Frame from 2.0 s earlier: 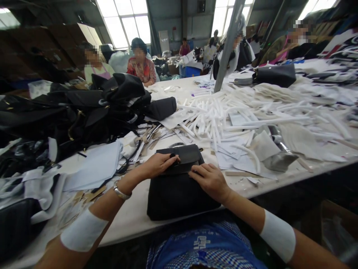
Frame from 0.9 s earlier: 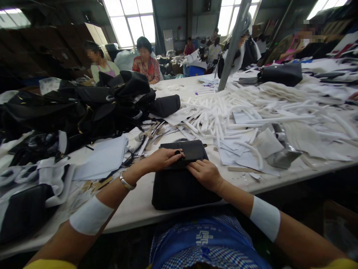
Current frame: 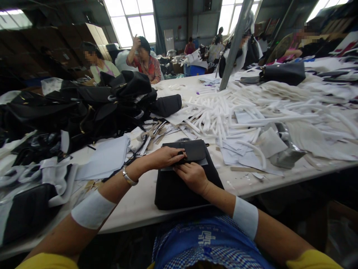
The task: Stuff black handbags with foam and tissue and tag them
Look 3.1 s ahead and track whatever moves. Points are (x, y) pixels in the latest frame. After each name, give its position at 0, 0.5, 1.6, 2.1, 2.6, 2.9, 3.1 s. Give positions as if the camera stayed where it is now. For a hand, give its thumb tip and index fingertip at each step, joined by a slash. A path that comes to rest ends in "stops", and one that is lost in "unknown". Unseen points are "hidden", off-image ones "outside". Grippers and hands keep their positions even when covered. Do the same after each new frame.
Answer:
left hand: (184, 157)/(188, 158) (183, 167)/(188, 163) (185, 161)/(189, 158) (183, 171)/(191, 164) (184, 178)/(190, 167) (187, 179)/(190, 167) (191, 183)/(190, 168)
right hand: (177, 170)/(175, 170) (198, 174)/(192, 172) (209, 168)/(203, 166) (213, 169)/(204, 165) (205, 170)/(197, 161) (205, 171)/(197, 161) (208, 169)/(201, 160)

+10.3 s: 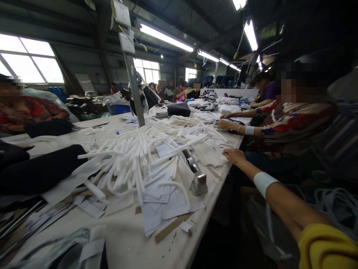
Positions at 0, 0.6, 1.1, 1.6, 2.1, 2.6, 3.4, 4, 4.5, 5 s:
translucent white tissue strip: (217, 155) (209, 142) (129, 227) outside outside outside outside outside outside outside
right hand: (222, 153)/(225, 154) (215, 136)/(217, 138) (127, 225)/(128, 218) unknown

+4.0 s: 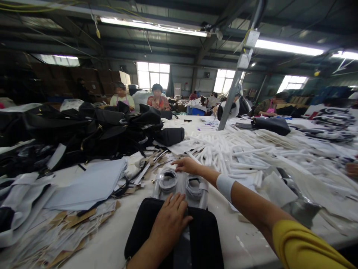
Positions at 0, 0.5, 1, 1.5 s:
translucent white tissue strip: (182, 224) (184, 223) (186, 231) (186, 239)
right hand: (176, 171)/(171, 165) (185, 157)/(184, 157) (176, 180)/(178, 178) (173, 182)/(175, 180)

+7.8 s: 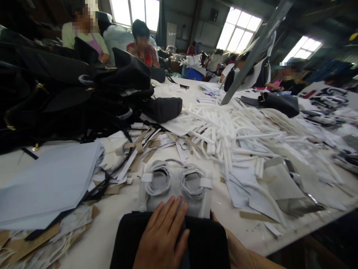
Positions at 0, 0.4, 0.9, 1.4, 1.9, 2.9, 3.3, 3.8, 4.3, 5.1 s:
black handbag: (172, 235) (179, 227) (181, 229) (182, 230) (183, 230) (179, 232) (182, 235) (184, 237) (183, 234) (183, 241)
translucent white tissue strip: (186, 250) (195, 265) (197, 268) outside outside (187, 258) outside (187, 268) outside (187, 265)
left hand: (185, 228)/(188, 207) (188, 210)/(187, 190) (194, 213)/(192, 194) (196, 216)/(192, 194) (196, 218)/(192, 195) (195, 222)/(193, 199) (194, 223)/(193, 199) (197, 234)/(192, 213) (186, 233)/(189, 225) (187, 232)/(192, 214)
right hand: (211, 211)/(189, 222) (232, 226)/(212, 225) outside outside outside (195, 182)/(190, 167) (213, 236)/(202, 228) outside outside outside

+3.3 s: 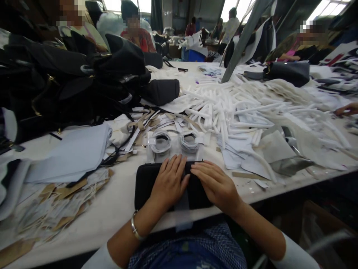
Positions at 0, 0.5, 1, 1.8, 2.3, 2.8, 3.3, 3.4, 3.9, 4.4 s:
translucent white tissue strip: (182, 205) (182, 205) (183, 213) (181, 202) (181, 203) (180, 201) (180, 200) (180, 199) (180, 196) (180, 194)
left hand: (188, 176)/(186, 159) (189, 182)/(185, 169) (181, 183)/(184, 178) (182, 182)/(186, 170) (182, 183)/(186, 170) (184, 185)/(186, 169) (184, 186)/(185, 172) (183, 187)/(184, 175) (178, 216)/(186, 195) (178, 216)/(186, 194)
right hand: (201, 181)/(190, 172) (192, 241)/(191, 225) (191, 246)/(194, 254) (202, 224)/(186, 219) (192, 218)/(181, 217) (195, 223)/(182, 225) (192, 221)/(180, 224) (191, 221)/(180, 223) (192, 235)/(183, 226) (198, 209)/(183, 202)

